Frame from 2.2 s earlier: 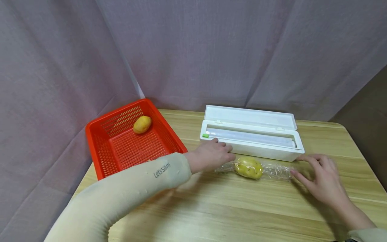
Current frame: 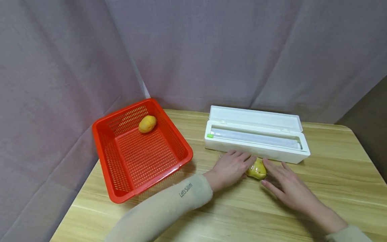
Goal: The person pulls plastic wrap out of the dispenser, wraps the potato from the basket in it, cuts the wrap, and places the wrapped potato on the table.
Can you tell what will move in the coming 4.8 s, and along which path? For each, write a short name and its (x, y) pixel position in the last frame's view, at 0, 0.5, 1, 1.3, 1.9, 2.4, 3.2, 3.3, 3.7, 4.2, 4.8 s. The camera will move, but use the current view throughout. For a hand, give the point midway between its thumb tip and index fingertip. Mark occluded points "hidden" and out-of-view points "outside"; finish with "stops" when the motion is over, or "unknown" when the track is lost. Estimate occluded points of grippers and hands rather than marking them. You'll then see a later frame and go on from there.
yellow potato in plastic wrap: (253, 168) (253, 168) (252, 168) (251, 168) (247, 168) (244, 166) (242, 163) (242, 163) (244, 163) (245, 160) (248, 161)
left hand: (257, 164) (256, 163) (256, 165) (255, 165) (250, 167) (246, 167) (245, 161) (245, 161) (247, 161) (248, 159) (250, 158)
right hand: (268, 171) (266, 170) (265, 170) (265, 169) (265, 169) (261, 168) (274, 158) (275, 158) (275, 156) (283, 154) (279, 156)

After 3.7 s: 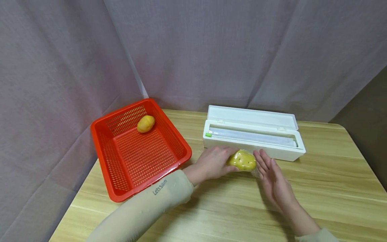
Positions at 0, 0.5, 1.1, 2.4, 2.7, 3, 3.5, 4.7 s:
yellow potato in plastic wrap: (242, 161) (243, 158) (245, 159) (247, 160) (247, 160) (247, 160) (246, 162) (245, 174)
left hand: (245, 159) (245, 157) (248, 156) (250, 157) (250, 157) (249, 157) (249, 158) (248, 170)
right hand: (272, 154) (280, 151) (276, 154) (268, 153) (267, 153) (267, 154) (268, 156) (264, 172)

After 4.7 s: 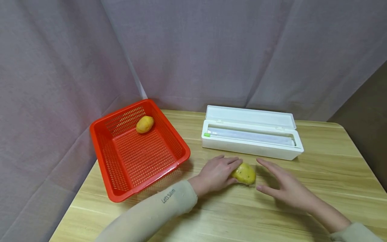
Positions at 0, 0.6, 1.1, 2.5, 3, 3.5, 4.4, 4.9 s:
yellow potato in plastic wrap: (243, 173) (244, 173) (241, 171) (243, 168) (243, 166) (244, 163) (246, 162) (245, 160)
left hand: (246, 170) (245, 169) (238, 166) (235, 167) (236, 168) (235, 164) (239, 152) (234, 149)
right hand: (262, 172) (256, 174) (248, 171) (250, 165) (250, 164) (251, 162) (252, 160) (252, 158)

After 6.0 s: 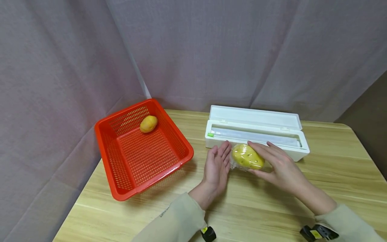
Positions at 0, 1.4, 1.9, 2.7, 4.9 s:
yellow potato in plastic wrap: (249, 157) (244, 159) (238, 163) (215, 170) hidden
left hand: (229, 144) (236, 147) (229, 153) (208, 180) (248, 176)
right hand: (255, 156) (249, 159) (244, 162) (222, 168) unknown

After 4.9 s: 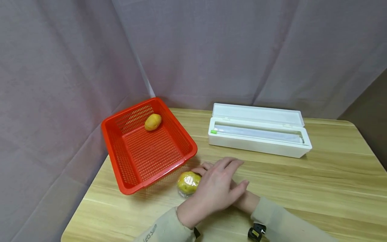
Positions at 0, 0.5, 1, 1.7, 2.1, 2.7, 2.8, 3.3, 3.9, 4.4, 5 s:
yellow potato in plastic wrap: hidden (196, 179) (207, 176) (224, 172) (244, 171) (274, 169) (278, 170) (302, 172) (325, 172) stops
left hand: (251, 171) (239, 166) (235, 167) (219, 174) (219, 172) (224, 165) (224, 165) (226, 163) (229, 158) (236, 152) (234, 136)

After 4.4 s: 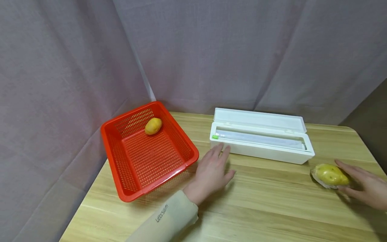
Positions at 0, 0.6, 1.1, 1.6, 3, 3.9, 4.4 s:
clear plastic wrap sheet: (260, 141) (260, 141) (260, 141) (261, 141) (263, 139) (264, 134) hidden
left hand: (238, 157) (235, 141) (234, 140) (234, 142) (235, 140) (233, 129) unknown
right hand: (340, 170) (307, 153) (292, 150) (294, 150) (296, 145) (299, 132) unknown

